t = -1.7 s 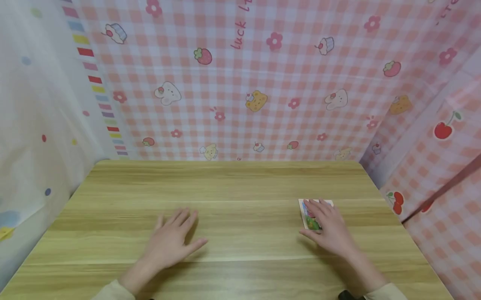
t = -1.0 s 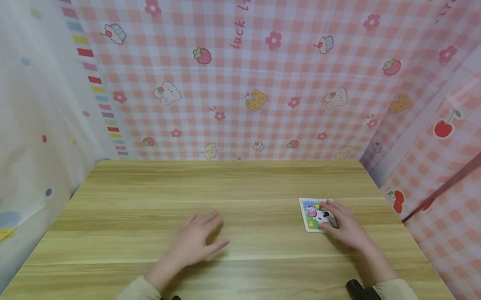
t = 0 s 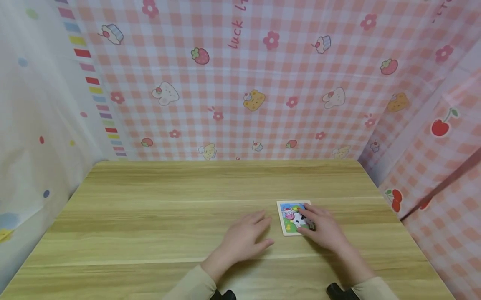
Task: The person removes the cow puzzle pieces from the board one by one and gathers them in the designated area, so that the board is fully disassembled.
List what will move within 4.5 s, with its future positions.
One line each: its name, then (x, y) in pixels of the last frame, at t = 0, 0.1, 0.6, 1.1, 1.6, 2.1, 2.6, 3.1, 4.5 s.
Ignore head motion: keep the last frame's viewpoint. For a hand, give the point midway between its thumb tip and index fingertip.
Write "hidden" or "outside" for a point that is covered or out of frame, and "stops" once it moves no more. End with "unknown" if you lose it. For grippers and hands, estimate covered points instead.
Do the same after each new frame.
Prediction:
wooden cow puzzle board: (297, 217) (292, 218) (271, 221) (257, 223) (252, 224) (251, 225) (250, 225) (250, 226) hidden
blue puzzle piece with cow head: (286, 208) (282, 209) (262, 211) (246, 214) (242, 215) (240, 216) stops
blue puzzle piece with yellow and red pattern: (295, 208) (291, 208) (271, 211) (256, 213) (251, 214) stops
blue puzzle corner piece with cow tail: (303, 207) (299, 207) (277, 209) (264, 211) (260, 211) (257, 213) hidden hidden hidden
left hand: (269, 225) (270, 223) (262, 219) (247, 224) (243, 227) (240, 227) stops
right hand: (294, 216) (291, 216) (270, 217) (258, 219) (254, 220) (253, 220) (251, 215) (239, 212) (235, 213)

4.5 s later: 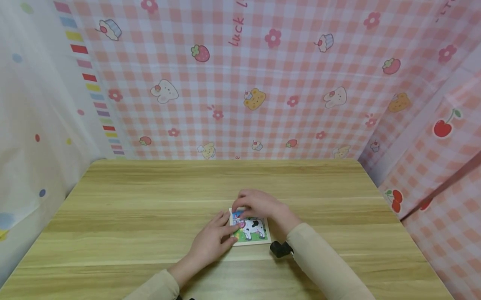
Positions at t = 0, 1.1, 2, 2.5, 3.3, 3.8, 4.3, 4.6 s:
blue puzzle piece with cow head: (238, 216) (238, 215) (241, 210) (265, 211) (313, 217) (321, 215) stops
right hand: (234, 213) (235, 211) (236, 206) (263, 206) (307, 210) (313, 209) stops

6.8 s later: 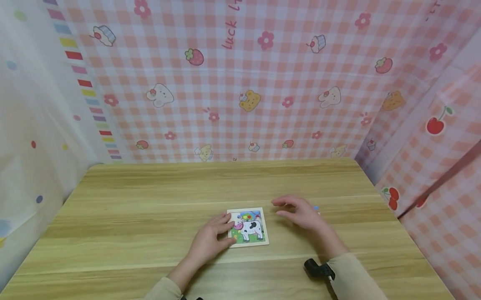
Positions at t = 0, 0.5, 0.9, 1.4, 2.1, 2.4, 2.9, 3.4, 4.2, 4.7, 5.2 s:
right hand: (272, 205) (253, 211) (244, 214) (240, 217) (240, 218) (240, 217) (240, 217) (240, 212) (240, 213) (240, 213) (243, 210)

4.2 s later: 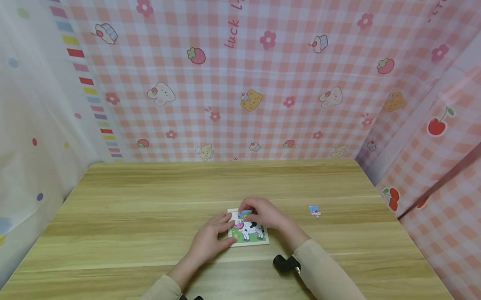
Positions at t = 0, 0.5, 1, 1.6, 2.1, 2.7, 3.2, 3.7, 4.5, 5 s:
blue puzzle piece with yellow and red pattern: (246, 213) (246, 213) (248, 211) (272, 210) (293, 207) (317, 206) (327, 208) stops
right hand: (240, 213) (240, 212) (243, 209) (265, 208) (286, 204) (309, 202) (318, 204) stops

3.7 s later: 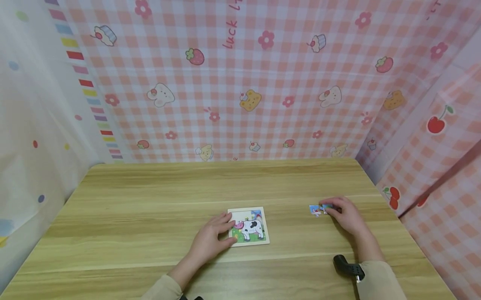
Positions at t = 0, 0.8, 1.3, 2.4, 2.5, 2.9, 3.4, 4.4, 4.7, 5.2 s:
right hand: (318, 203) (318, 204) (320, 201) (296, 198) (290, 200) (268, 207) (253, 210) (245, 216) stops

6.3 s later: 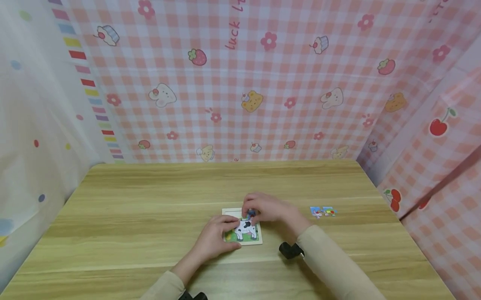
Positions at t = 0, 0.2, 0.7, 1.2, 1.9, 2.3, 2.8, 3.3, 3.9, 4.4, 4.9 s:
blue puzzle corner piece with cow tail: (251, 214) (250, 214) (251, 215) (251, 214) (252, 214) (253, 212) (269, 212) (291, 209) (317, 207) (336, 206) (342, 210)
right hand: (246, 218) (246, 219) (246, 219) (245, 218) (246, 212) (248, 207) (264, 207) (284, 204) (308, 203) (328, 199) (333, 202)

